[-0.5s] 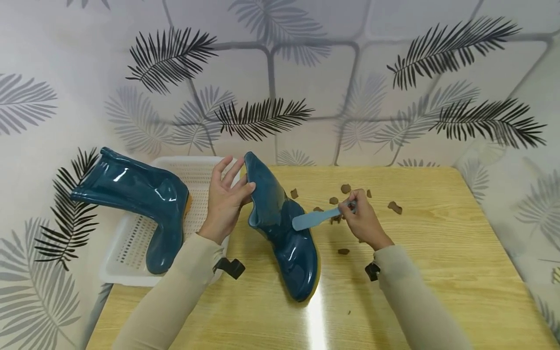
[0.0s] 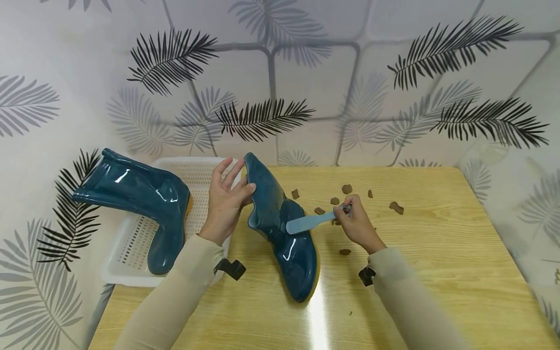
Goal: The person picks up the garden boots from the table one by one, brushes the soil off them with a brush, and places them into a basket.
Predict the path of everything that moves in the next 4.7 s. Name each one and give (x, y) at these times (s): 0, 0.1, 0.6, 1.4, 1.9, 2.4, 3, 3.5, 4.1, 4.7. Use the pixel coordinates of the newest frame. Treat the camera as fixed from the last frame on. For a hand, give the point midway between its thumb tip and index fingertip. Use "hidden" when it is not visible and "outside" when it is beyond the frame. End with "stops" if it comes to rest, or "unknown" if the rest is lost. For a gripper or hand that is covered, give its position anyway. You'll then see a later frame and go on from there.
teal rubber boot: (281, 227) (280, 227) (279, 226) (280, 226) (279, 227) (280, 226) (279, 224) (280, 224) (266, 213) (248, 191)
light blue brush: (318, 220) (320, 219) (324, 211) (322, 216) (321, 214) (338, 207) (340, 209) (338, 213) (346, 217) (352, 218)
left hand: (247, 171) (248, 171) (246, 171) (245, 171) (243, 171) (244, 170) (246, 167) (247, 167) (241, 156) (211, 121)
right hand: (339, 204) (340, 206) (344, 202) (342, 204) (343, 201) (356, 198) (358, 202) (355, 204) (365, 208) (368, 211)

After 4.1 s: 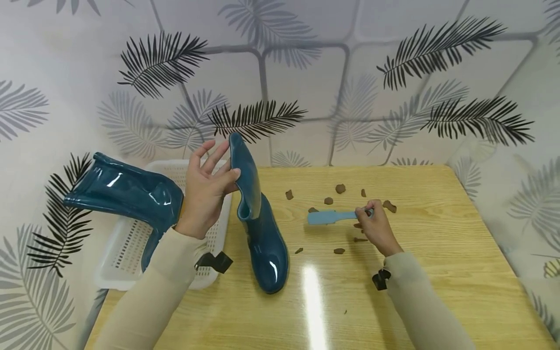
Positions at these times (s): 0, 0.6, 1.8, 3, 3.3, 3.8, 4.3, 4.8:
teal rubber boot: (257, 214) (237, 192) (169, 182) (216, 215) stops
light blue brush: (339, 216) (345, 218) (357, 218) (368, 221) (373, 219) (390, 218) (393, 219) (392, 222)
left hand: (233, 157) (201, 123) (133, 110) (200, 150) (211, 164) (224, 179) (222, 177) (219, 174)
right hand: (357, 207) (361, 210) (371, 212) (382, 214) (387, 211) (401, 212) (400, 220) (401, 226)

